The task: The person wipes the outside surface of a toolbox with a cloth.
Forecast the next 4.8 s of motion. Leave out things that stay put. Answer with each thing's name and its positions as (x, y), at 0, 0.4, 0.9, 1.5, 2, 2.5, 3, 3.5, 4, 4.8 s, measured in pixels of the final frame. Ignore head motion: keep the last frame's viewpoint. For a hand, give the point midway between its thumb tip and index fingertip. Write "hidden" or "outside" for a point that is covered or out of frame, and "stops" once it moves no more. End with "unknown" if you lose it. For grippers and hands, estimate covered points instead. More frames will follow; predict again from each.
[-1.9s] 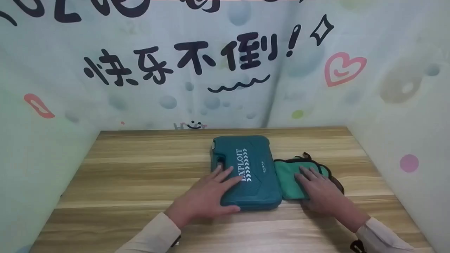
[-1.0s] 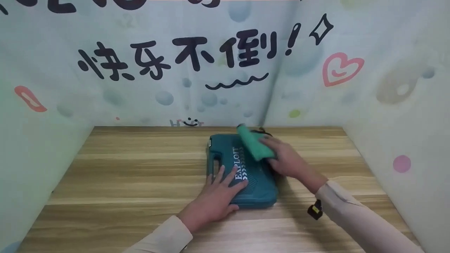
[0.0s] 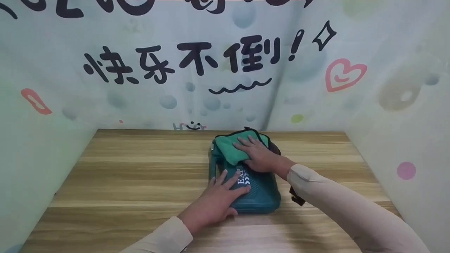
green cloth with black trim: (242, 146) (232, 144) (233, 144) (234, 146) (232, 150) (228, 156) (225, 160) (224, 162) (223, 164) (236, 144)
right hand: (236, 146) (225, 142) (226, 144) (227, 147) (226, 152) (223, 158) (222, 164) (218, 173) (219, 171) (235, 141)

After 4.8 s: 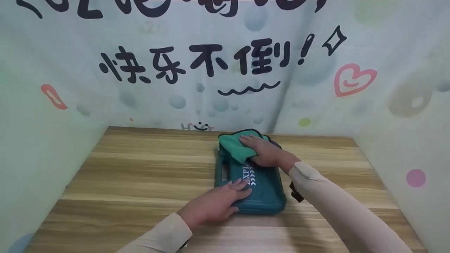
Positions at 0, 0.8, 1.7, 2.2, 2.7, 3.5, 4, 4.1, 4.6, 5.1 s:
green cloth with black trim: (243, 145) (249, 145) (250, 158) (248, 177) (249, 176) (256, 149) (257, 149) (257, 150) (257, 154) (257, 163)
left hand: (244, 196) (239, 187) (232, 187) stops
right hand: (242, 143) (250, 140) (249, 158) (246, 178) (250, 175) (257, 146) (259, 148) (259, 148) (259, 153) (259, 163)

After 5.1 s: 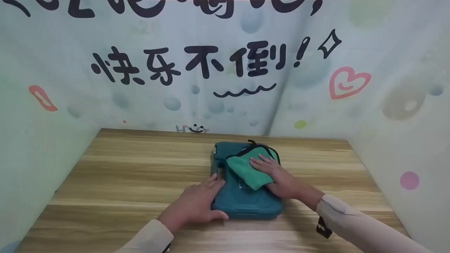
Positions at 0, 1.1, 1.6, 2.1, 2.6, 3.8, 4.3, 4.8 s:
green cloth with black trim: (253, 166) (249, 191) (241, 198) (239, 200) (241, 201) (256, 199) (260, 198) (263, 197)
right hand: (255, 166) (245, 191) (237, 198) (233, 201) (234, 201) (258, 200) (260, 199) (265, 196)

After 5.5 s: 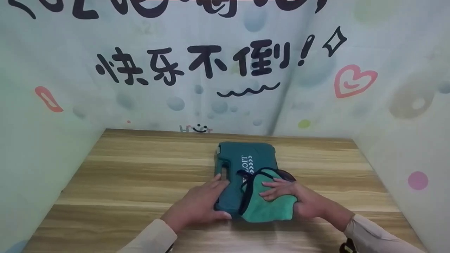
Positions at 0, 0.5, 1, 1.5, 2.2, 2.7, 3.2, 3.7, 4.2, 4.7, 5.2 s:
green cloth with black trim: (269, 195) (269, 192) (266, 186) (261, 176) (257, 157) (256, 150) (256, 143) (256, 142) (255, 140) (253, 141) (245, 140)
right hand: (270, 194) (269, 191) (268, 184) (270, 176) (263, 156) (261, 149) (260, 140) (260, 141) (261, 139) (258, 140) (251, 140)

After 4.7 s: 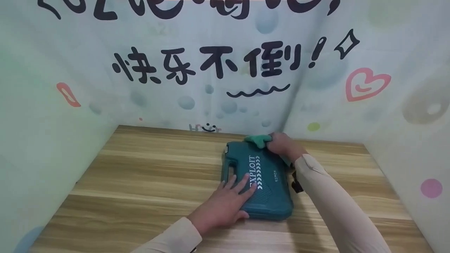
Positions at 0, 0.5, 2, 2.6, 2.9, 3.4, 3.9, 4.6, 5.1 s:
green cloth with black trim: (261, 141) (253, 141) (226, 142) (220, 144) (225, 141) (252, 138) (266, 139) (279, 143) (287, 154)
right hand: (266, 141) (259, 141) (231, 138) (227, 142) (233, 140) (257, 138) (273, 138) (281, 146) (284, 156)

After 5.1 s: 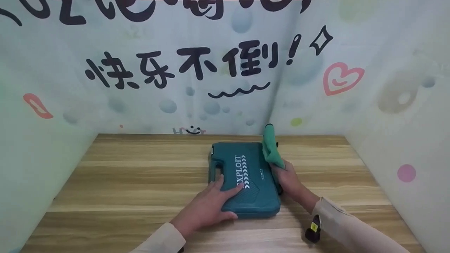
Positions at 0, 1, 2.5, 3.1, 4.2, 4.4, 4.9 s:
green cloth with black trim: (272, 151) (275, 165) (271, 139) (268, 137) (268, 141) (269, 144) (270, 152)
left hand: (241, 194) (241, 189) (240, 190) (238, 187) stops
right hand: (269, 153) (271, 167) (268, 143) (266, 139) (266, 144) (265, 146) (267, 155)

